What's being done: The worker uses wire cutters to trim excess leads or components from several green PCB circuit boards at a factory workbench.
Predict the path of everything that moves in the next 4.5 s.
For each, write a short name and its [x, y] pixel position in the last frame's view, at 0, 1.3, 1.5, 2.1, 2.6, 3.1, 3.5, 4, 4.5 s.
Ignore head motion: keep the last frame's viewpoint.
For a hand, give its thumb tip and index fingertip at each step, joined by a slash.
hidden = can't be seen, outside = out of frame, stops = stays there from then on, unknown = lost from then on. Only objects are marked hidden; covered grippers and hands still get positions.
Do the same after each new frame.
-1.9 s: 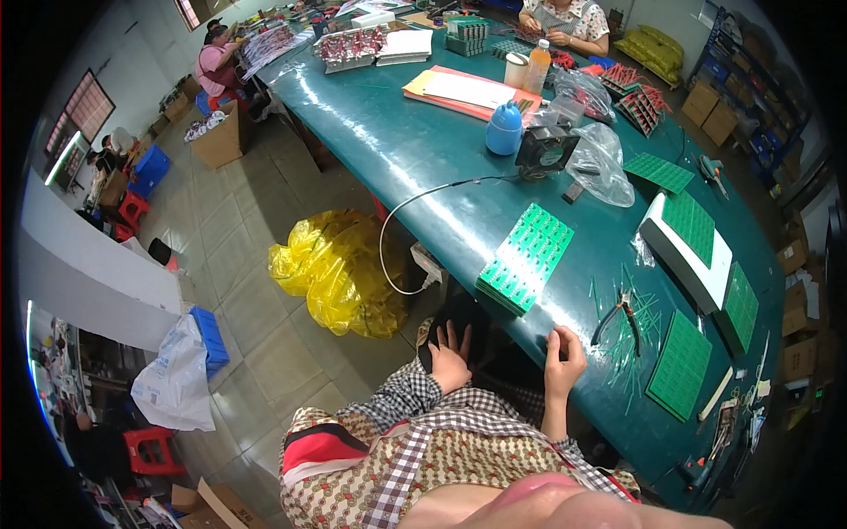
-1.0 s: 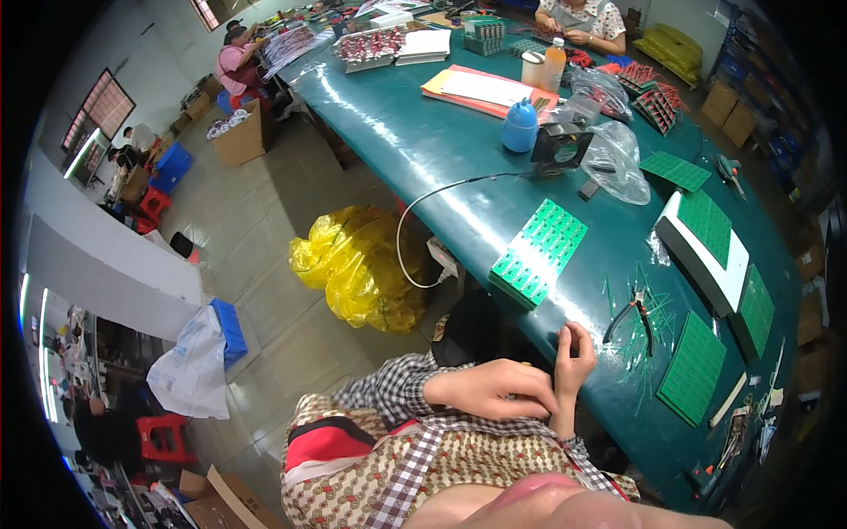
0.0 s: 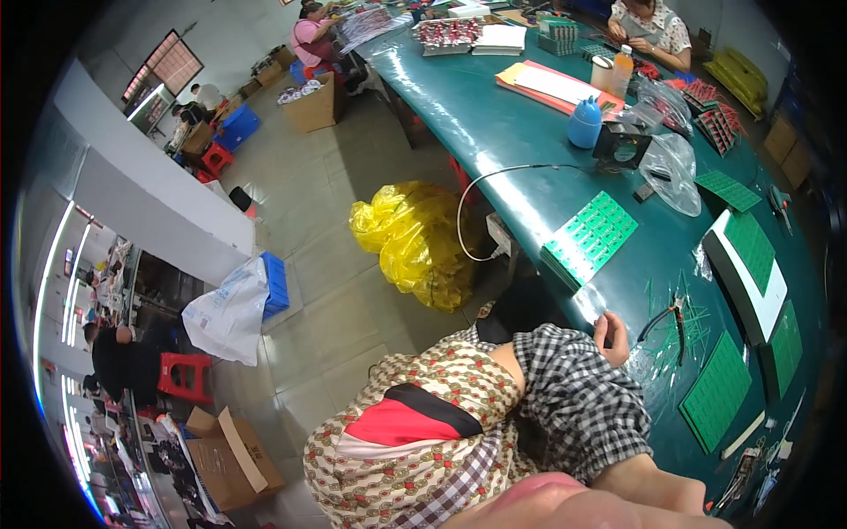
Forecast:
black and orange pliers: [672, 316] [672, 316] [672, 316] [672, 316] [672, 316] [672, 316] [672, 316] [671, 314] [668, 403]
left hand: [693, 458]/[724, 497] [582, 325]/[587, 324] [584, 328]/[590, 327] [597, 315]/[602, 316] outside [456, 285]/[469, 251] [516, 307]/[551, 267] [620, 339]/[625, 333] [658, 359]/[671, 328]
right hand: [603, 319]/[608, 313] [589, 322]/[594, 317] [593, 325]/[597, 320] [597, 323]/[601, 319] [595, 318]/[599, 315] [605, 329]/[611, 323] [655, 333]/[691, 334] [652, 326]/[685, 321] [648, 423]/[674, 407]

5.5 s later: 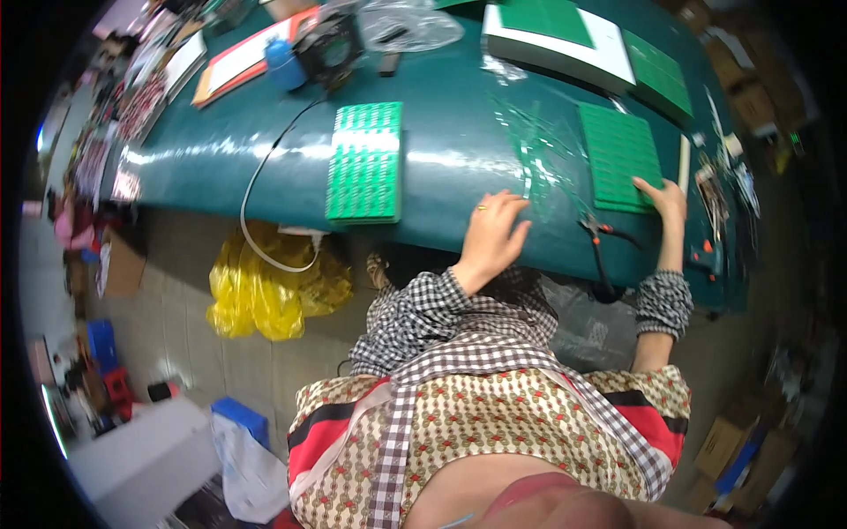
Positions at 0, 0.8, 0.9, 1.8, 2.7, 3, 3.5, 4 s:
stack of narrow green circuit boards: [365, 161] [369, 164] [355, 163] [354, 141] stops
wide green circuit board panel: [622, 157] [616, 151] [616, 151] [616, 151] [616, 151] [616, 151] [626, 151] [659, 139]
left hand: [523, 223]/[521, 204] [342, 179]/[343, 166] [336, 180]/[333, 165] [287, 195]/[308, 186] [307, 205]/[310, 196] [396, 208]/[397, 197] [421, 195]/[423, 185] [419, 186]/[422, 178]
right hand: [634, 182]/[661, 183] [400, 168]/[402, 161] [382, 167]/[381, 159] [519, 44]/[519, 40] [623, 157]/[644, 144] [605, 121]/[618, 101] [650, 150]/[667, 157] [676, 150]/[669, 152]

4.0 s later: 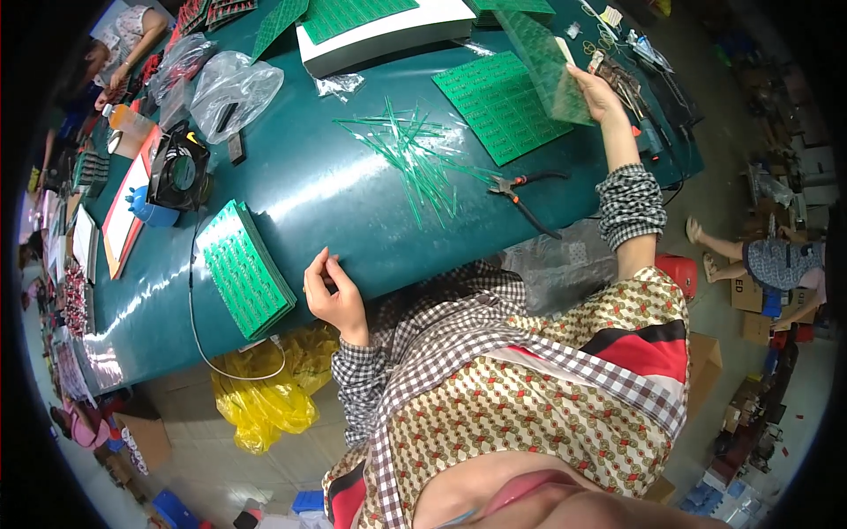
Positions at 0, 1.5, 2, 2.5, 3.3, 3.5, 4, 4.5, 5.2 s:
black and orange pliers: [516, 190] [563, 173] [550, 182] [490, 201] [489, 256] stops
green circuit board panel: [279, 24] [279, 24] [270, 28] outside [260, 325] [266, 359] [277, 367] [293, 362] [313, 326]
wide green circuit board panel: [545, 69] [489, 112] stops
left hand: [328, 260]/[325, 251] [332, 52]/[321, 47] [234, 63]/[245, 70] [219, 31]/[219, 33] [333, 295]/[318, 269] [322, 315]/[306, 286] [327, 319]/[310, 288] [301, 337]/[304, 298] [340, 302]/[325, 282]
right hand: [567, 65]/[560, 68] [590, 181]/[538, 159] [558, 213]/[526, 181] [500, 231]/[494, 179] [397, 212]/[382, 180] [387, 242]/[370, 210] [398, 260]/[377, 222] [417, 253]/[398, 217] [385, 252]/[387, 188]

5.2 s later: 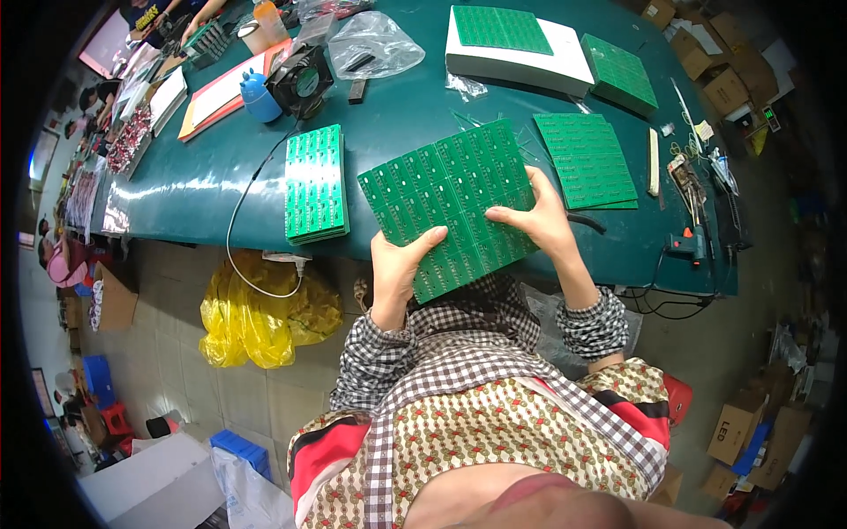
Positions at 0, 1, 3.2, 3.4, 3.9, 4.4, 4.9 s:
black and orange pliers: [577, 220] [577, 220] [577, 220] [577, 220] [556, 224] [560, 208] [483, 241]
green circuit board panel: [453, 205] [453, 196] [451, 166] [439, 168] [428, 177] [424, 173] [408, 172]
left hand: [443, 229]/[434, 212] [442, 220]/[432, 207] [467, 216]/[453, 191] [448, 205]/[436, 184] [437, 211]/[422, 186] [437, 207]/[414, 179] [429, 206]/[402, 180]
right hand: [491, 212]/[508, 171] [481, 203]/[485, 176] [474, 241]/[470, 216] [508, 241]/[522, 208] [556, 245]/[568, 213] [592, 207]/[536, 207] [493, 278]/[479, 238]

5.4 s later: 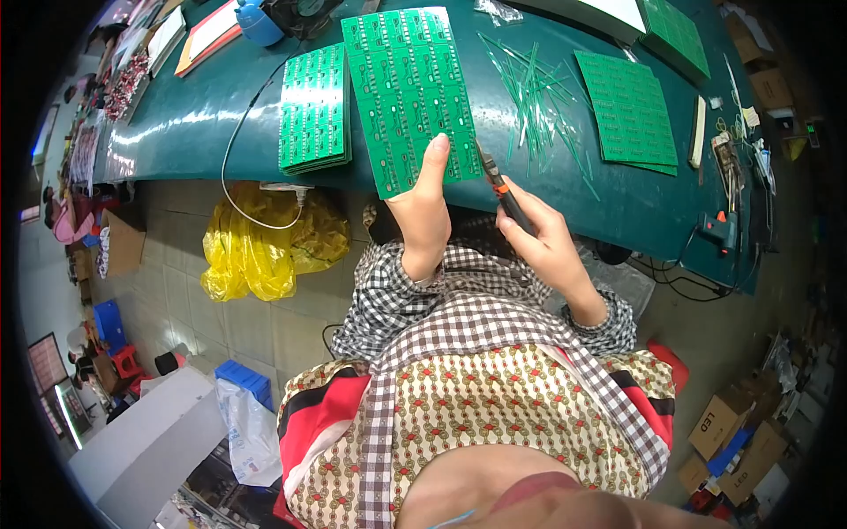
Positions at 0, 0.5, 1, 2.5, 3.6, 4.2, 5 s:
black and orange pliers: [500, 188] [510, 178] [507, 161] [517, 160] [514, 153] [524, 143] [524, 138]
green circuit board panel: [414, 102] [406, 99] [424, 101] [420, 103] [437, 141] [455, 156] [457, 155]
left hand: [439, 139]/[411, 115] [444, 141]/[413, 116] [454, 149]/[428, 115] [454, 153]/[434, 127] [445, 122]/[437, 109] [452, 142]/[452, 127] [464, 141]/[459, 130]
right hand: [501, 225]/[498, 179] [498, 212]/[507, 155] [505, 194]/[494, 155] [504, 192]/[512, 137] [515, 187]/[508, 141] [520, 181]/[513, 129] [514, 169]/[521, 123]

